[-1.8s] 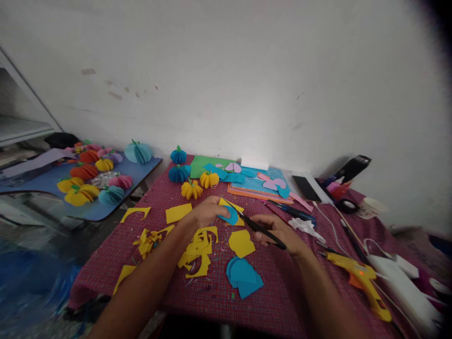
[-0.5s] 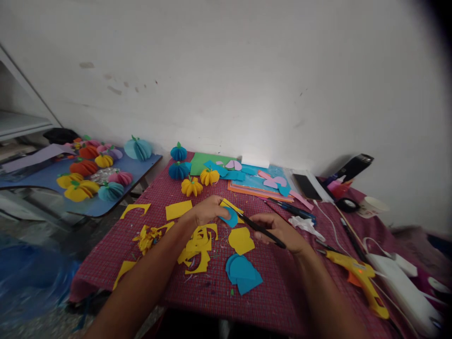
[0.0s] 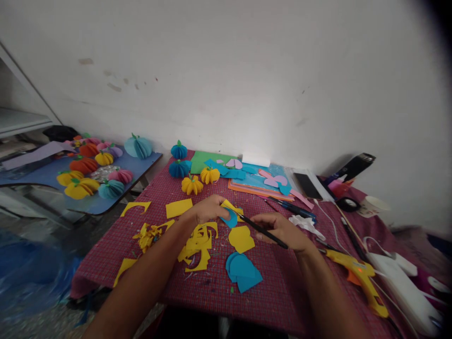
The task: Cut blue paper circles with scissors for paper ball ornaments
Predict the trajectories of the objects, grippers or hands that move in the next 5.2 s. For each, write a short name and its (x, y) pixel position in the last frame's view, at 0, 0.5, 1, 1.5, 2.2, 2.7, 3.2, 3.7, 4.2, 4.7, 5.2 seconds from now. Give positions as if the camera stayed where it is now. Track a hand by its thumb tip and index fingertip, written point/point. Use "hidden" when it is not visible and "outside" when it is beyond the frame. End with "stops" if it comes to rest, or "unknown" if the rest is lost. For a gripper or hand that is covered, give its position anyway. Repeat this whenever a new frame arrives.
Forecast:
black-handled scissors: (258, 229) (269, 231) (264, 211) (275, 212) (268, 210) (265, 205) (272, 194) (246, 215) stops
round blue paper template: (230, 218) (229, 215) (231, 210) (238, 214) (232, 202) (226, 194) (223, 192) (216, 186) (226, 195) stops
yellow paper piece, rounded shape: (227, 205) (225, 203) (229, 200) (242, 205) (237, 195) (232, 188) (229, 186) (218, 176) (227, 183) stops
left hand: (231, 219)/(233, 216) (230, 216)/(230, 213) (233, 211)/(233, 210) (239, 216)/(240, 214) (235, 201)/(235, 200) (231, 192)/(228, 190) (227, 189)/(225, 186) (218, 184)/(216, 182) (230, 192)/(227, 193) (232, 196)/(230, 195) (231, 197)/(230, 196)
right hand: (256, 237)/(246, 227) (267, 239)/(255, 224) (267, 215)/(267, 214) (242, 217)/(244, 219) (270, 219)/(270, 210) (269, 216)/(268, 205) (282, 207)/(270, 199) (252, 222)/(243, 216) (250, 219)/(243, 214) stops

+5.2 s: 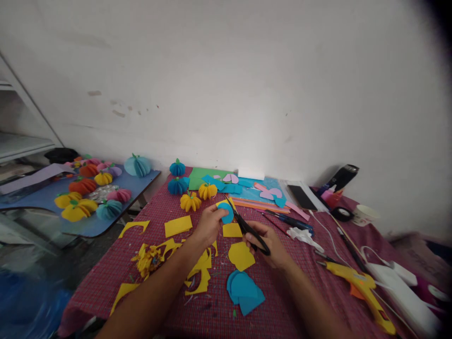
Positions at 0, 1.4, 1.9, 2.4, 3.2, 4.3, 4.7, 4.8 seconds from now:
round blue paper template: (225, 213) (226, 215) (226, 215) (227, 218) (228, 220) (228, 223) stops
yellow paper piece, rounded shape: (225, 202) (226, 204) (225, 205) (227, 207) (226, 209) (227, 212) hidden hidden
left hand: (229, 212)/(227, 211) (229, 214)/(229, 213) (230, 215)/(228, 214) (231, 218)/(230, 217) (230, 220)/(231, 219) (231, 223)/(232, 223) stops
right hand: (246, 236)/(241, 226) (249, 236)/(242, 227) (250, 238)/(243, 227) (252, 238)/(245, 231) (253, 238)/(246, 231) stops

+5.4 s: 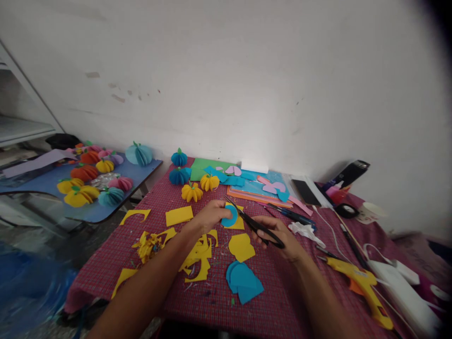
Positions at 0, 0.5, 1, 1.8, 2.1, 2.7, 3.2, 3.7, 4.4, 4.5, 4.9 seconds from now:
black-handled scissors: (254, 225) (254, 225) (255, 226) (255, 227) (256, 228) (258, 230) (261, 232) (265, 236) (263, 236) stops
round blue paper template: (230, 217) (229, 217) (229, 218) (229, 220) (229, 221) (228, 223) (228, 225) (228, 229) stops
left hand: (232, 217)/(233, 215) (232, 217)/(234, 216) (231, 219)/(232, 217) (230, 221)/(231, 220) (230, 223)/(229, 223) (230, 224)/(228, 225) (230, 226)/(233, 227) (230, 232)/(228, 232) stops
right hand: (257, 233)/(249, 224) (257, 234)/(249, 225) (257, 235)/(249, 223) (258, 236)/(250, 226) (259, 237)/(251, 227) (260, 238)/(251, 228) (262, 242)/(253, 231) (266, 247)/(255, 233) (266, 245)/(255, 235) stops

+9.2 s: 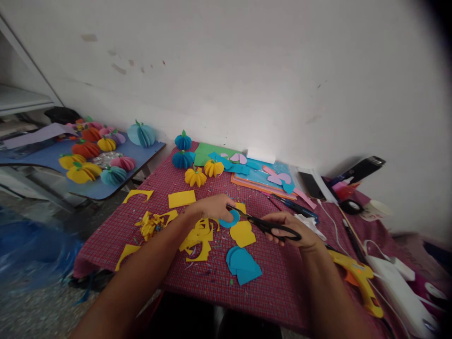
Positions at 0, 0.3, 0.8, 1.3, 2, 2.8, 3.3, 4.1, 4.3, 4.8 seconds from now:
black-handled scissors: (263, 225) (264, 225) (264, 226) (277, 205) (281, 218) (270, 219) (271, 220) (270, 221) (271, 222) (285, 208)
round blue paper template: (230, 218) (230, 218) (231, 218) (232, 213) (233, 205) (231, 210) (232, 212) (232, 213) (232, 213) (232, 208)
left hand: (231, 221)/(229, 219) (230, 220)/(230, 220) (231, 220)/(229, 220) (234, 214)/(233, 214) (236, 207)/(235, 205) (233, 213)/(235, 212) (234, 214)/(235, 214) (233, 215)/(234, 212) (233, 215)/(234, 213) (235, 210)/(235, 208)
right hand: (271, 232)/(259, 224) (270, 231)/(258, 224) (271, 232)/(258, 224) (277, 215)/(269, 205) (268, 224)/(257, 210) (266, 224)/(255, 218) (268, 227)/(256, 222) (268, 227)/(256, 221) (268, 227)/(256, 221) (280, 215)/(271, 207)

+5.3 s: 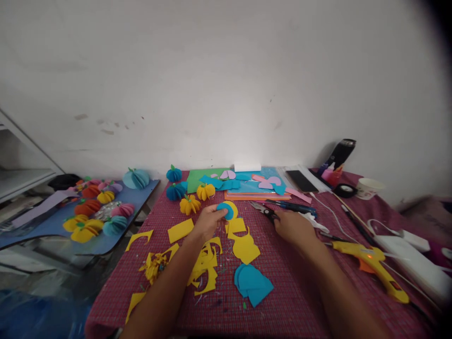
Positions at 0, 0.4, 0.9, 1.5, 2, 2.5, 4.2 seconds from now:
black-handled scissors: (268, 213) (281, 221) stops
round blue paper template: (225, 212) (215, 205) (207, 199) (222, 210) (218, 207) (219, 208) (240, 211)
yellow paper piece, rounded shape: (232, 208) (222, 202) (214, 195) (232, 201) (245, 248) stops
yellow paper rectangle: (235, 224) (235, 224) (235, 224) (235, 224) (235, 224) (229, 225) (249, 210)
curved yellow paper offcut: (234, 234) (234, 234) (223, 228) (214, 243) (214, 243) (214, 243) hidden
left hand: (228, 210)/(229, 210) (219, 203)/(218, 201) (209, 197)/(209, 195) (224, 207)/(225, 207) (221, 205)/(221, 206) (221, 205)/(221, 206) (240, 216)/(239, 218)
right hand: (275, 218)/(275, 217) (246, 228)/(248, 231) (227, 238)/(227, 242) (239, 199)/(238, 206) (241, 229)/(237, 224) (237, 231)/(236, 228) (246, 213)/(248, 216)

